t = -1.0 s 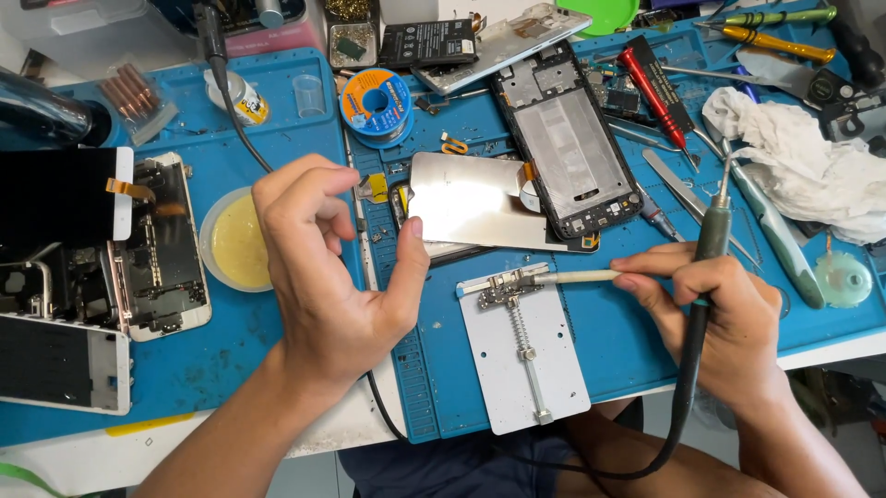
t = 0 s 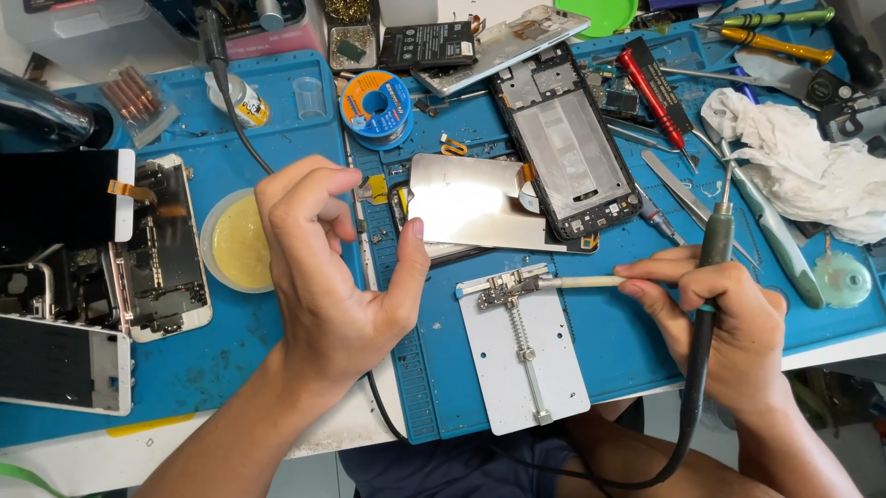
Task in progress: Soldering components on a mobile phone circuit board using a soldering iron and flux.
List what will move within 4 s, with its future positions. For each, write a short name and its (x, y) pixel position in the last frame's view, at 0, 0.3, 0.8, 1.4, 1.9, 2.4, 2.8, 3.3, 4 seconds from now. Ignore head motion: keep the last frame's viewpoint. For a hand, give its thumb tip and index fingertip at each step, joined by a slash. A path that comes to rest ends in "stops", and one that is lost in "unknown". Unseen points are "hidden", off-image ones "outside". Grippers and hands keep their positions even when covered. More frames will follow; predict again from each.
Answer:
soldering iron with green grip: (712, 271) (720, 274) (715, 275) (708, 266) (693, 258) (726, 259) (710, 266) (704, 268) (753, 274)
small white-handled brush: (598, 281) (602, 283) (598, 287) (599, 285) (593, 290) (606, 286) (592, 286) (589, 283) (618, 275)
right hand: (630, 286)/(691, 308) (637, 288)/(700, 310) (635, 290)/(694, 312) (638, 276)/(692, 300) (636, 281)/(678, 292) (651, 279)/(707, 293) (630, 287)/(692, 299) (622, 286)/(683, 301) (656, 286)/(728, 307)

